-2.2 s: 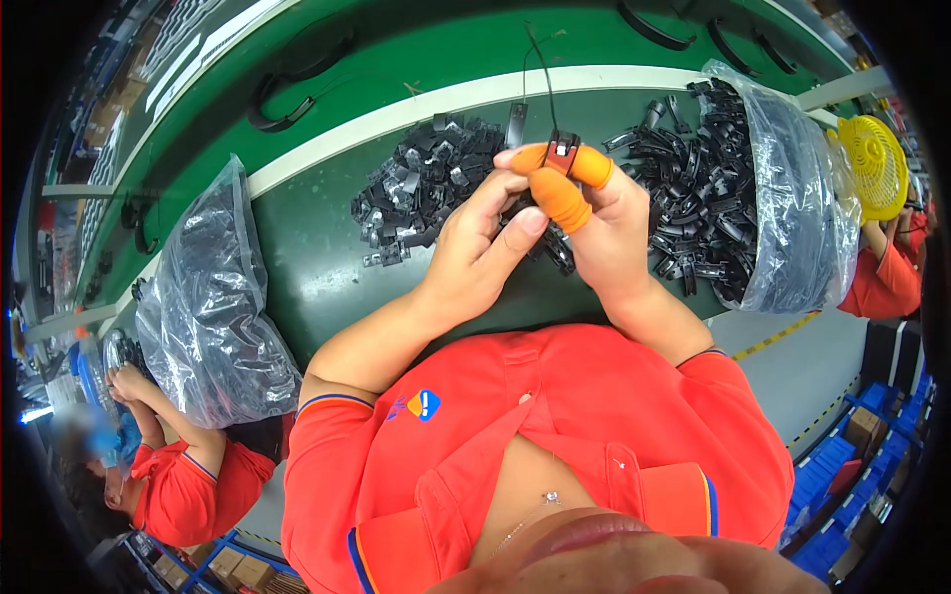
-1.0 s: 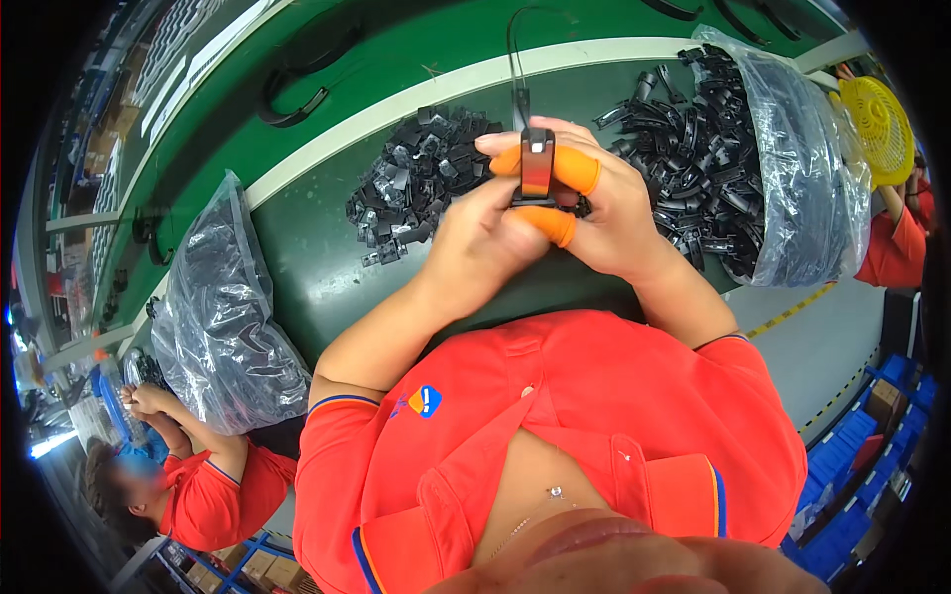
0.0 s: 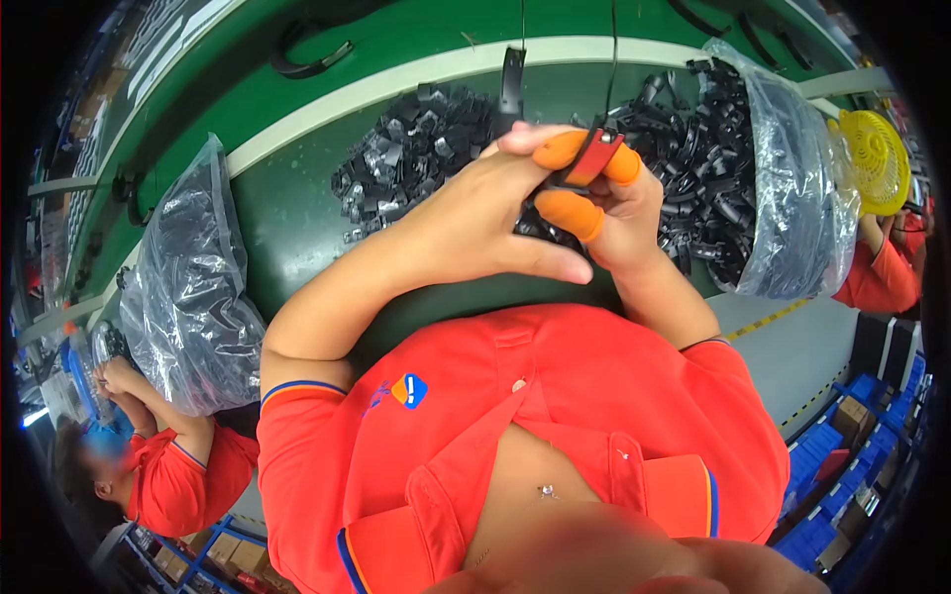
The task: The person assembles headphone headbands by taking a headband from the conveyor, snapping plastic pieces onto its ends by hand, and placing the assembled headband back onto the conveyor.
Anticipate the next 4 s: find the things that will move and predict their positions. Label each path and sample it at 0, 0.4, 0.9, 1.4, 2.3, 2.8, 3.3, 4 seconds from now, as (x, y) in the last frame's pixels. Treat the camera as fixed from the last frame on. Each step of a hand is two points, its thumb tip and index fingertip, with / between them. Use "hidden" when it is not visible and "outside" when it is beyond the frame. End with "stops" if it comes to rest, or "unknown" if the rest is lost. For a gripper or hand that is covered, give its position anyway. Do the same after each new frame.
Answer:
black headphone headband: (547, 193) (553, 176) (537, 184) (537, 166) (523, 158) (533, 195) (289, 41) hidden
left hand: (582, 259)/(593, 175) (561, 204)/(580, 151) (558, 201)/(568, 179) (544, 187)/(565, 160) (511, 157)/(538, 155) (565, 261)/(544, 192) (329, 55)/(315, 42) outside
right hand: (544, 202)/(537, 147) (624, 169)/(580, 104) (583, 178)/(555, 143) (564, 174)/(522, 126) (518, 201)/(500, 140) (514, 234)/(515, 177) (602, 111)/(595, 84) (621, 115)/(625, 98)

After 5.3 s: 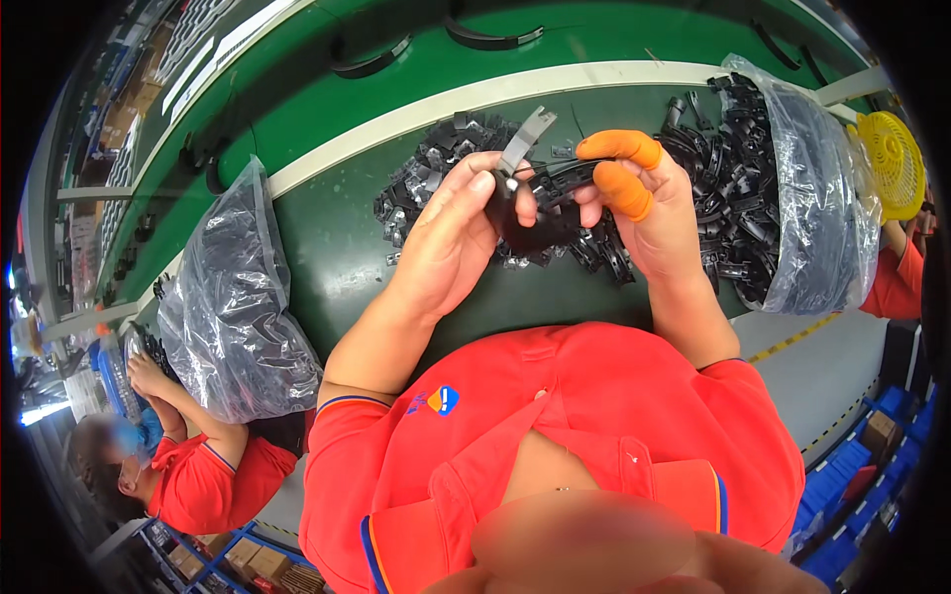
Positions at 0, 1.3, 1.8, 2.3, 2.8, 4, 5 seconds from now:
black headphone headband: (523, 232) (526, 249) (519, 222) (523, 218) (533, 243) (394, 175) (515, 188)
curved black plastic piece: (568, 178) (568, 185) (550, 184) (563, 203) (566, 224) hidden hidden
small black plastic clip: hidden hidden hidden hidden hidden (560, 148) (529, 190)
left hand: (478, 169)/(519, 157) (496, 174)/(530, 176) (498, 170)/(523, 171) (542, 204)/(536, 213) (559, 254)/(556, 207) (298, 150)/(338, 95) (530, 206)/(515, 150)
right hand: (601, 167)/(583, 146) (616, 162)/(594, 159) (616, 156)/(561, 149) (581, 181)/(549, 177) (584, 181)/(569, 181) (576, 147)/(570, 132) (550, 197)/(554, 166)

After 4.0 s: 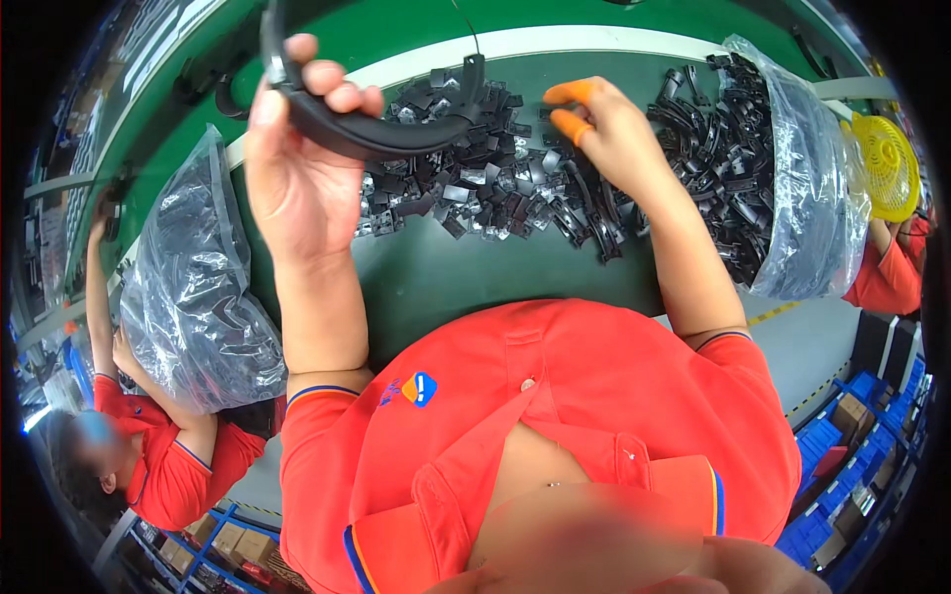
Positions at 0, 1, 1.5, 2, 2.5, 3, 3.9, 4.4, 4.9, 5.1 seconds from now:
black headphone headband: (364, 137) (508, 154) (536, 156) (536, 160) (534, 176) (554, 217) (561, 204) (571, 203) (555, 153) (521, 137)
small black plastic clip: (550, 111) (526, 157) hidden hidden hidden hidden hidden hidden hidden hidden
left hand: (248, 111)/(300, 44) (525, 175)/(509, 110) (546, 201)/(548, 145) (532, 202)/(547, 158) (523, 185)/(543, 162) (592, 271)/(576, 204) (610, 245)/(606, 176) (571, 217)/(576, 214) (575, 180)/(589, 168) (515, 121)/(561, 135)
right hand: (568, 112)/(562, 95) (549, 167)/(558, 132) (544, 162)/(520, 115) (540, 177)/(520, 136) (519, 199)/(512, 136) (538, 233)/(533, 193) (613, 181)/(565, 136) (623, 185)/(552, 163) (603, 137)/(531, 118) (554, 152)/(518, 90)

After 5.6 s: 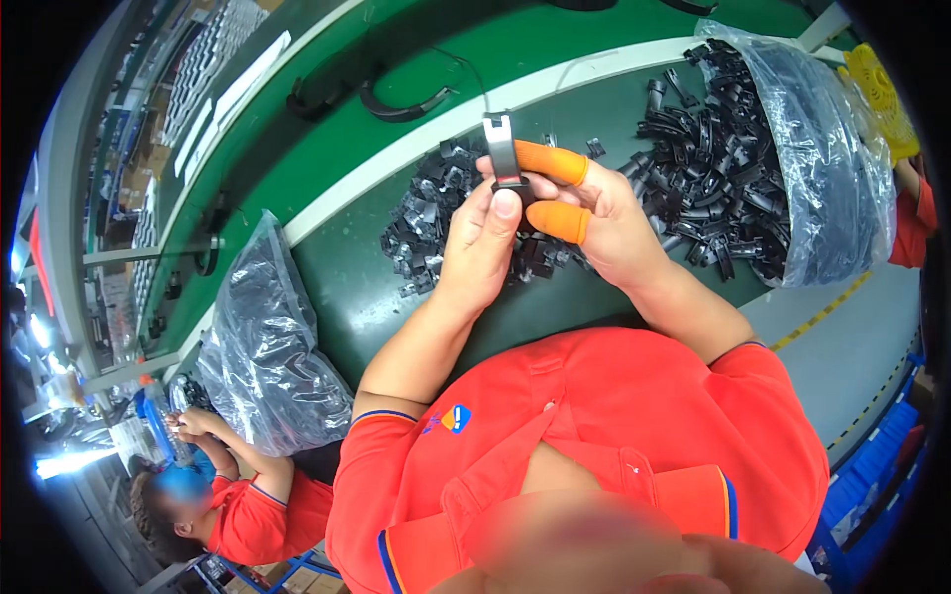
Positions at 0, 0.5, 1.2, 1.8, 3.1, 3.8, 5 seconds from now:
black headphone headband: hidden hidden (250, 112) (345, 263) (487, 254) (494, 266) (499, 223)
curved black plastic piece: hidden hidden hidden (577, 166) (507, 168) (512, 178) (525, 205)
left hand: (504, 193)/(549, 188) (458, 34)/(442, 10) (248, 105)/(245, 102) (257, 238)/(289, 153) (438, 188)/(478, 155) (441, 192)/(485, 181) (493, 209)/(503, 221)
right hand: (533, 210)/(514, 150) (597, 171)/(595, 125) (619, 137)/(614, 105) (585, 172)/(594, 155) (497, 179)/(492, 143) (557, 146)/(528, 132) (539, 177)/(512, 183)

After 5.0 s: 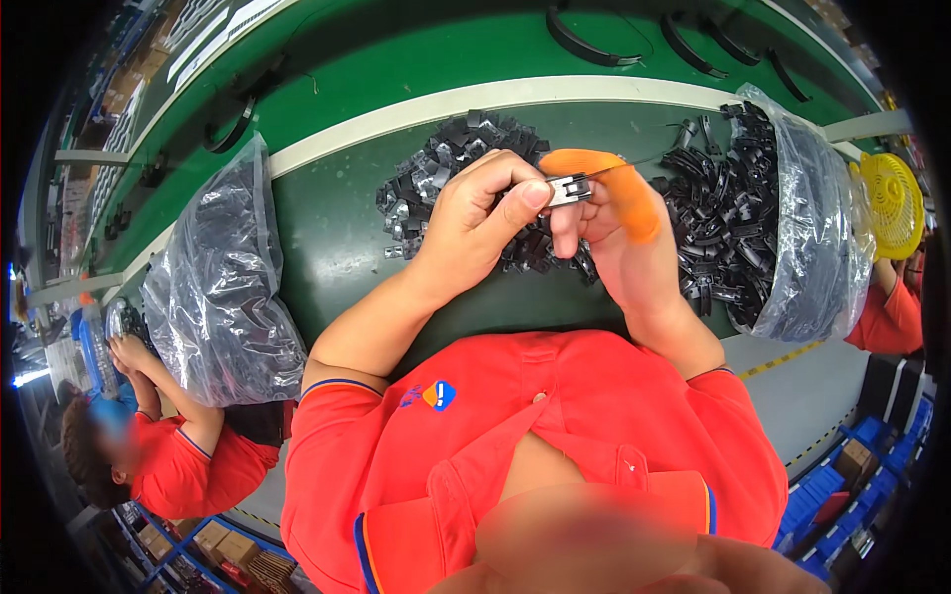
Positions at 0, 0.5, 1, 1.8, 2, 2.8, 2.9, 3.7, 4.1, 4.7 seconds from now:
black headphone headband: (538, 205) (535, 232) (536, 248) (480, 153) (511, 163) (556, 194) (557, 196) (556, 216) (559, 241) (565, 221)
curved black plastic piece: (571, 195) (568, 221) (574, 222) hidden hidden hidden hidden hidden hidden hidden
small black plastic clip: hidden hidden hidden (574, 162) (605, 141) (565, 200) hidden hidden hidden hidden
left hand: (539, 189)/(537, 203) (546, 246)/(558, 205) (541, 232)/(573, 225) (449, 126)/(480, 87) (508, 164)/(519, 119) (558, 215)/(561, 168) (560, 223)/(562, 173) (543, 211)/(571, 194) (596, 298)/(582, 235) (592, 289)/(590, 212)
right hand: (598, 173)/(562, 170) (590, 182)/(577, 181) (595, 169)/(578, 171) (591, 165)/(578, 153) (617, 143)/(603, 126) (600, 164)/(570, 122) (574, 176)/(547, 148) (537, 247)/(546, 178) (549, 262)/(551, 221) (551, 255)/(565, 206)

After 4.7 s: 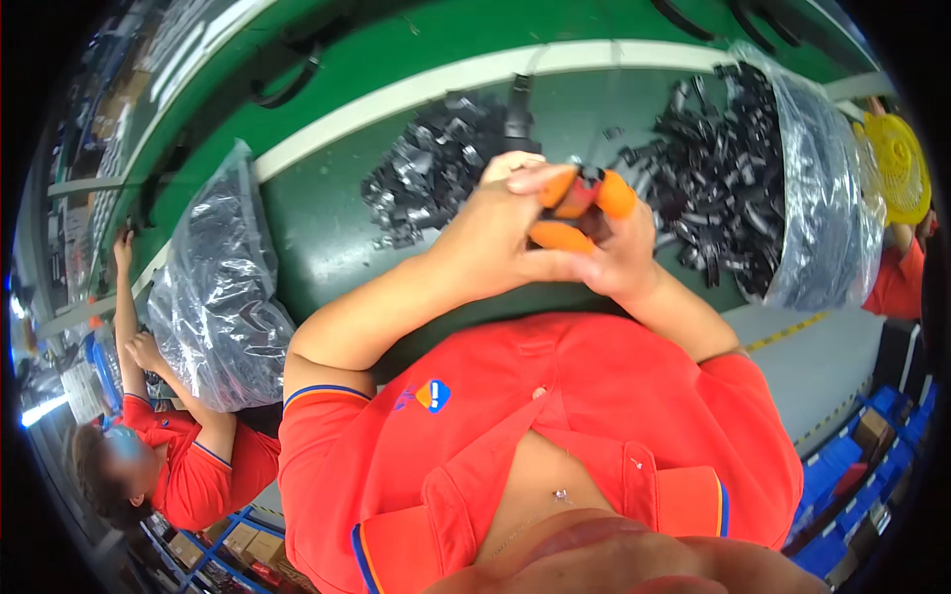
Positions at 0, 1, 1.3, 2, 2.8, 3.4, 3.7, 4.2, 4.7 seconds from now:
black headphone headband: hidden hidden outside (489, 234) (527, 236) (527, 236) (521, 221) (524, 193) (538, 198)
curved black plastic piece: hidden hidden hidden (653, 156) (561, 154) (566, 152) (574, 164) (554, 165) (564, 180)
left hand: (586, 270)/(579, 189) (306, 18)/(288, 35) outside (444, 139)/(501, 134) (493, 143)/(537, 137) (498, 150)/(533, 153) (515, 159)/(539, 163) (495, 140)/(532, 154) (528, 173)/(544, 182)
right hand: (541, 237)/(551, 184) (705, 186)/(707, 155) (658, 167)/(655, 138) (643, 151)/(655, 133) (602, 143)/(580, 115) (638, 132)/(615, 106) (624, 119)/(604, 116) (622, 135)/(570, 126) (616, 145)/(559, 139)

